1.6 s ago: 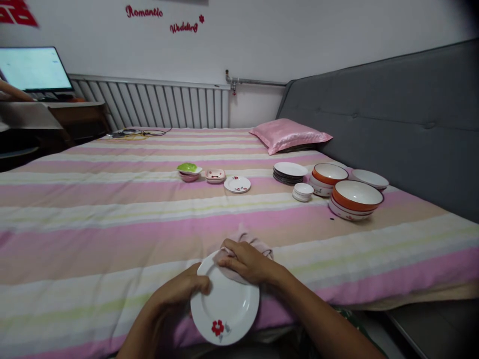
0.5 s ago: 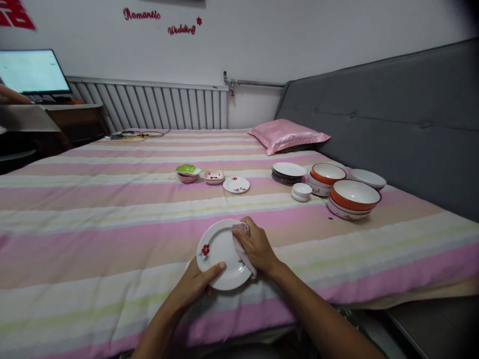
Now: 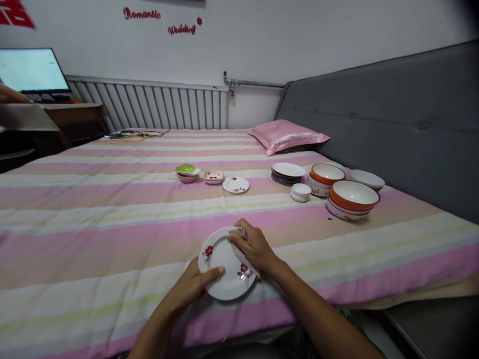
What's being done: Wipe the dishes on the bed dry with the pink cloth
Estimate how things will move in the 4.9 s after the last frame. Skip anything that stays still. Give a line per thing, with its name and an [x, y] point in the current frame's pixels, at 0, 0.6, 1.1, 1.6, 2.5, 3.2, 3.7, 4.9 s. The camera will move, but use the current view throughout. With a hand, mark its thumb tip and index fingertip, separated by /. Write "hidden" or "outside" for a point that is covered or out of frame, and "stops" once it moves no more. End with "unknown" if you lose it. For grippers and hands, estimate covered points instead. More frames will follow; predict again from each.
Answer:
white plate with red flowers: [228, 263] [209, 239] [204, 236] [213, 242] [213, 243] [220, 247] [221, 246] [219, 269]
pink cloth: [244, 251] [248, 260] [244, 259] [248, 254] [243, 246] [243, 248] [244, 247] [238, 255]
left hand: [226, 267]/[224, 262] [212, 244]/[207, 247] [207, 242]/[203, 246] [214, 247]/[210, 251] [215, 247]/[210, 253] [219, 252]/[218, 248] [220, 252]/[218, 249] [216, 271]/[219, 261]
right hand: [230, 235]/[235, 236] [225, 237]/[226, 230] [224, 236]/[225, 233] [236, 224]/[240, 225] [239, 224]/[236, 214] [242, 221]/[239, 233] [238, 224]/[239, 219] [230, 242]/[228, 245]

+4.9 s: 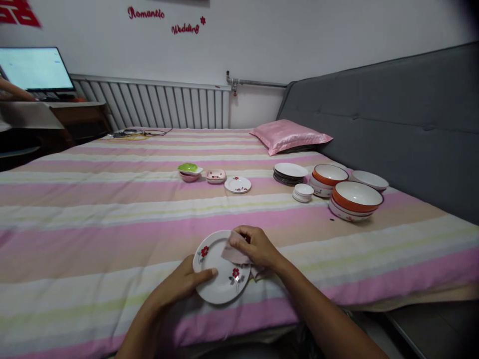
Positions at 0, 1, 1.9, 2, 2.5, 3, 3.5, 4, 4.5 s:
white plate with red flowers: [222, 267] [224, 240] [222, 245] [221, 246] [223, 256] [227, 270] [228, 241] [221, 241] [223, 243]
left hand: [218, 269]/[221, 259] [220, 250]/[222, 247] [224, 255]/[222, 248] [224, 256]/[222, 249] [222, 265]/[220, 256] [223, 279]/[226, 268] [225, 257]/[227, 249] [226, 251]/[221, 242] [227, 254]/[221, 243]
right hand: [232, 240]/[231, 243] [239, 226]/[238, 230] [238, 230]/[236, 230] [238, 230]/[235, 229] [236, 238]/[232, 234] [233, 246]/[232, 247] [241, 225]/[242, 226] [238, 231]/[239, 222] [242, 227]/[240, 224]

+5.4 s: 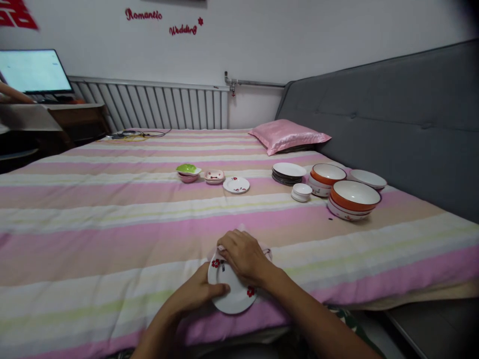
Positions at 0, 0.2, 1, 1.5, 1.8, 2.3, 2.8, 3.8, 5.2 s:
white plate with red flowers: [233, 279] [234, 279] [210, 243] [211, 243] [207, 240] [213, 244] [223, 252] [204, 243] [216, 251]
pink cloth: [245, 249] [251, 250] [237, 240] [228, 244] [230, 239] [234, 244] [241, 243] [234, 246] [245, 246]
left hand: [228, 289]/[232, 269] [229, 285]/[231, 265] [213, 250]/[210, 236] [214, 250]/[209, 236] [206, 239]/[206, 232] [201, 238]/[209, 234] [212, 241]/[220, 237] [186, 233]/[205, 235] [222, 254]/[219, 250]
right hand: [222, 250]/[220, 249] [213, 262]/[205, 244] [215, 261]/[210, 234] [232, 239]/[221, 228] [218, 254]/[212, 231] [202, 288]/[201, 244] [212, 264]/[212, 227] [224, 252]/[208, 248] [228, 235]/[222, 219]

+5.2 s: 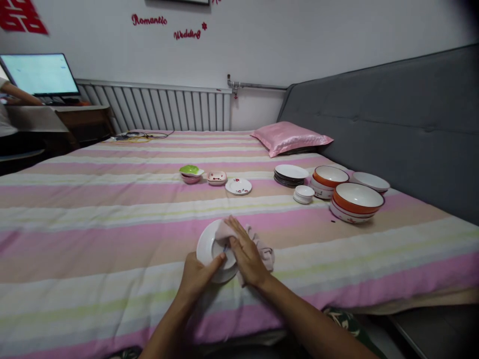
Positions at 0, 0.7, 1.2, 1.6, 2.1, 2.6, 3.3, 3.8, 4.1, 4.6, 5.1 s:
white plate with red flowers: [219, 251] [217, 259] [218, 252] [208, 244] [197, 235] [195, 232] [219, 241] [215, 236] [207, 236] [214, 242] [228, 254]
pink cloth: [249, 246] [234, 250] [238, 243] [239, 242] [235, 246] [234, 247] [241, 250] [239, 248] [239, 247] [243, 249] [245, 250]
left hand: [225, 254]/[222, 250] [220, 269]/[215, 258] [226, 254]/[220, 247] [211, 245]/[206, 238] [186, 233]/[193, 231] [172, 235]/[188, 225] [197, 240]/[215, 237] [198, 242]/[208, 241] [193, 239]/[205, 230] [202, 238]/[209, 228] [234, 266]/[230, 257]
right hand: [232, 236]/[225, 220] [206, 286]/[194, 256] [220, 253]/[218, 222] [219, 254]/[222, 221] [207, 276]/[211, 234] [200, 292]/[200, 247] [199, 294]/[197, 252] [210, 268]/[195, 255] [212, 267]/[200, 250] [231, 243]/[222, 223] [233, 235]/[226, 215]

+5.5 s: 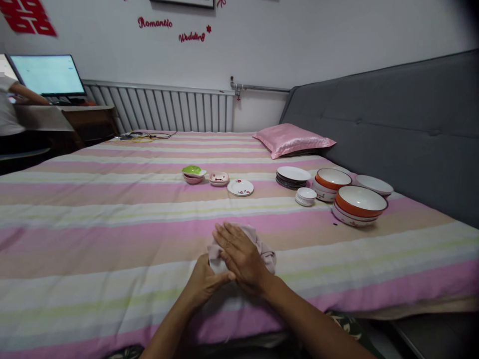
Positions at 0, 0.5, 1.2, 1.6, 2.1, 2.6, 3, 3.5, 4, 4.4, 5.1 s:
white plate with red flowers: [231, 257] [221, 247] [206, 235] [220, 244] [220, 247] [207, 238] [197, 231] [191, 229] [218, 238] [253, 210] [293, 216]
pink cloth: [245, 249] [240, 243] [236, 240] [242, 244] [241, 245] [236, 240] [236, 241] [235, 254] [241, 255] stops
left hand: [238, 273]/[234, 259] [215, 249]/[218, 247] [188, 235]/[204, 227] [204, 238]/[215, 231] [205, 239]/[219, 238] unknown
right hand: [223, 253]/[212, 233] [213, 271]/[199, 256] [220, 262]/[207, 245] [227, 250]/[218, 230] [219, 262]/[207, 243] [215, 269]/[200, 254] [221, 258]/[208, 242] [234, 243]/[229, 241] [233, 235]/[233, 251] [265, 216]/[260, 218] unknown

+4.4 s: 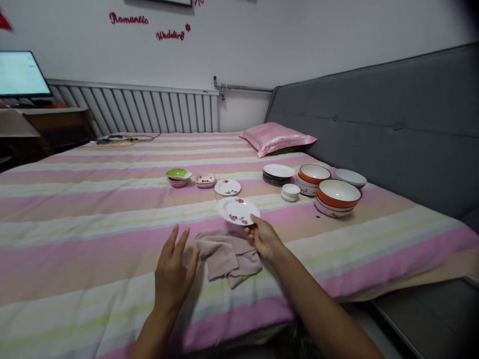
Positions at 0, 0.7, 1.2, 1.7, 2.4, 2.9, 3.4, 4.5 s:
white plate with red flowers: [239, 211] [278, 214] [302, 215] stops
white plate with red flowers: [228, 187] [228, 187] [228, 187] [228, 187] [225, 188] [225, 192] [203, 212] [182, 249]
left hand: [198, 250]/[190, 229] [191, 247]/[183, 233] [193, 249]/[185, 236] [196, 259]/[189, 244] [195, 261]/[190, 246] [194, 261]/[188, 246] [179, 240]/[186, 239] [167, 246]/[172, 240]

